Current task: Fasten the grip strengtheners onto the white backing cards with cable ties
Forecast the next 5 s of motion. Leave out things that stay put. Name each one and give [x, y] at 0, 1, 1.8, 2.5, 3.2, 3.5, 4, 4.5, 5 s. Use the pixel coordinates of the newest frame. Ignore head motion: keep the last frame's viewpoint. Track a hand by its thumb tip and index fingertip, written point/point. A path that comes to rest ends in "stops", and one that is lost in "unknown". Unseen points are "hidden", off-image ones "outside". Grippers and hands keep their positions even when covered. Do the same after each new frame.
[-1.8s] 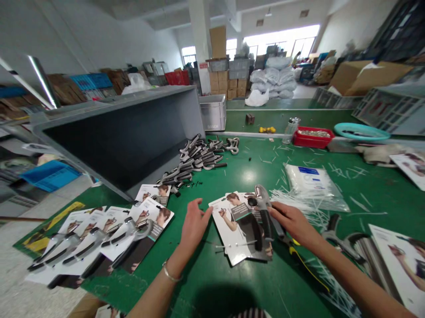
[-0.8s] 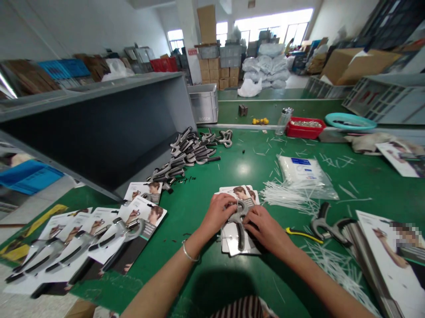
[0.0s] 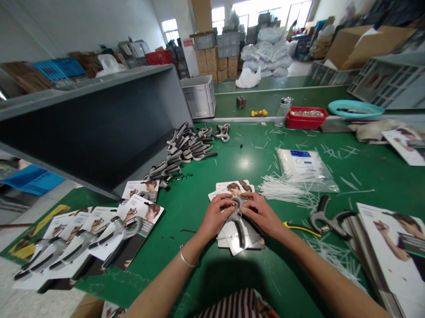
grey and black grip strengthener: [238, 215] [237, 215] [233, 203] [233, 199] stops
white printed backing card: [239, 225] [237, 224] [234, 212] [234, 206] stops
white cable tie: [230, 237] [229, 238] hidden hidden [229, 214] [230, 216] [234, 218] stops
left hand: [236, 208]/[238, 204] [236, 209]/[239, 208] [246, 226]/[248, 228] [225, 220]/[225, 213] [229, 215]/[230, 215] [229, 216]/[230, 217] [236, 216]/[237, 217] [234, 217]/[235, 218] [236, 218]/[237, 221]
right hand: [242, 209]/[241, 212] [240, 217]/[242, 221] [239, 203]/[235, 196] [237, 214]/[238, 216] [235, 212]/[232, 212] [243, 215]/[243, 215] [240, 217]/[241, 219] [243, 215]/[245, 218] [238, 216]/[241, 218]

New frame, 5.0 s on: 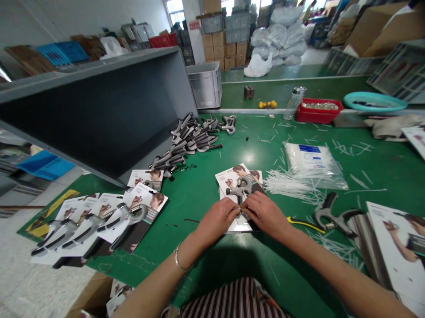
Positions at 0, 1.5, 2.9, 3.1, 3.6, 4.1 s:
grey and black grip strengthener: [240, 192] [237, 196] [215, 176] [216, 176] [202, 185] [131, 234]
white printed backing card: [238, 200] [241, 198] [211, 176] [213, 177] [201, 188] hidden
yellow and black cutting pliers: [291, 220] [290, 210] [239, 210] [240, 209] [251, 236] [270, 253]
left hand: [239, 210]/[241, 213] [230, 198]/[223, 191] [217, 191]/[213, 188] [218, 192]/[213, 188] [195, 195]/[193, 192] unknown
right hand: [242, 208]/[244, 211] [286, 219]/[277, 211] [244, 214]/[241, 191] [243, 214]/[241, 194] [252, 245]/[248, 227] [288, 186]/[286, 186]

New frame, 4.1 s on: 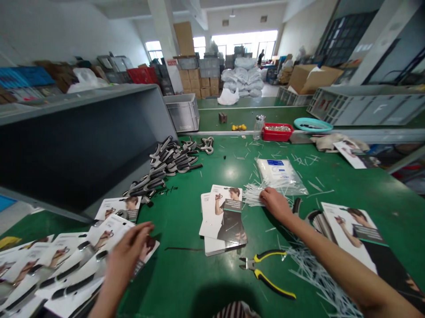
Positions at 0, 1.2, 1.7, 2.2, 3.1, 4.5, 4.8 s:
white printed backing card: [221, 217] [185, 231] [186, 227] [190, 228] [189, 229] [215, 228] [217, 228]
white cable tie: hidden [196, 217] [194, 225] [193, 223] [192, 230] [217, 252] hidden
white cable tie: hidden hidden hidden hidden hidden [242, 193] [209, 199]
right hand: [262, 197]/[261, 198] [201, 213]/[204, 213] [197, 217]/[197, 218] [195, 221]/[194, 223] [193, 228]/[193, 228] [246, 176]/[247, 179] [223, 191]/[223, 190]

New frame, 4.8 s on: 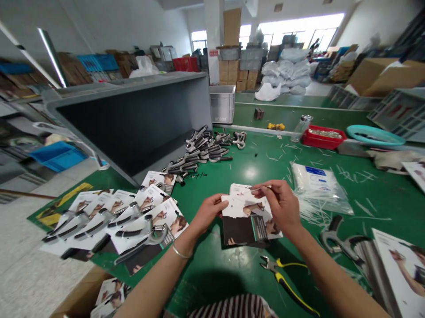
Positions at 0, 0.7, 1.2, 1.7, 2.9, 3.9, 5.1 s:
white printed backing card: [251, 220] [249, 213] [249, 219] [239, 223] [246, 213] [249, 219] [246, 220]
grey and black grip strengthener: hidden hidden hidden hidden [177, 171] [255, 198] [244, 216]
white cable tie: [250, 191] [240, 196] hidden hidden [232, 225] hidden hidden
left hand: [231, 202]/[233, 199] [234, 196]/[235, 193] [224, 224]/[229, 224] [222, 211]/[228, 208] [188, 181]/[191, 177] [243, 202]/[247, 190] [248, 207]/[251, 208]
right hand: [266, 187]/[264, 186] [245, 196]/[241, 195] [238, 195]/[238, 196] [229, 199]/[226, 199] [248, 218]/[242, 216] [257, 198]/[261, 208] [251, 209]/[250, 211]

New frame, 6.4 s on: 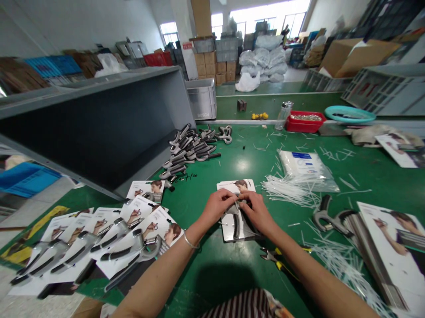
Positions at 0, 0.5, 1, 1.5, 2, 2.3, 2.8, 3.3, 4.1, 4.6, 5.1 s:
yellow and black cutting pliers: [278, 258] [278, 258] [278, 258] [278, 258] [278, 258] [278, 258] [278, 258] [278, 258] [280, 251] [262, 217] [251, 212]
white printed backing card: [239, 216] [238, 210] [238, 210] [236, 210] [237, 208] [237, 208] [238, 208] [240, 208] [242, 211] [239, 210] [236, 209]
grey and black grip strengthener: [238, 211] [237, 202] [234, 205] [235, 206] [237, 202] [237, 201] [237, 202] [238, 201] [236, 202] stops
white cable tie: hidden hidden hidden [234, 226] [237, 216] [237, 215] [236, 219] [236, 220] hidden hidden hidden
left hand: [237, 197]/[237, 200] [246, 232]/[241, 222] [225, 229]/[228, 225] [230, 228]/[234, 225] [233, 218]/[234, 217] [234, 217]/[234, 216] [235, 219]/[237, 221] [237, 224]/[237, 217] [232, 208]/[233, 210] [233, 211]/[229, 208] [231, 212]/[228, 206]
right hand: [241, 202]/[238, 199] [244, 202]/[238, 196] [238, 226]/[238, 231] [239, 225]/[236, 227] [243, 216]/[244, 218] [244, 216]/[248, 220] [238, 219]/[240, 219] [240, 217]/[240, 221] [298, 266]/[288, 253] [267, 224]/[261, 204] [256, 220]/[252, 200]

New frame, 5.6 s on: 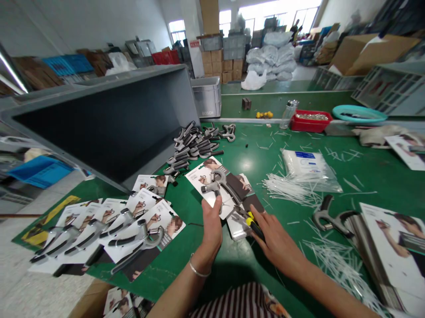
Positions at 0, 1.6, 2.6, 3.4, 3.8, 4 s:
yellow and black cutting pliers: [250, 219] [286, 241] stops
white printed backing card: [216, 187] [170, 231] stops
grey and black grip strengthener: [218, 184] [166, 235] stops
white printed backing card: [242, 203] [242, 203] [243, 202] [239, 199] [218, 202] [214, 201]
white cable tie: hidden hidden [297, 205] [254, 226] [245, 190] [230, 193]
left hand: [218, 198]/[216, 192] [195, 174]/[191, 167] [227, 199]/[224, 190] [226, 201]/[223, 199] [208, 201]/[208, 194] [200, 197]/[205, 194]
right hand: [252, 231]/[250, 207] [296, 217]/[290, 210] [295, 181]/[292, 190] [254, 227]/[254, 229] [249, 190]/[250, 191] [233, 190]/[234, 191]

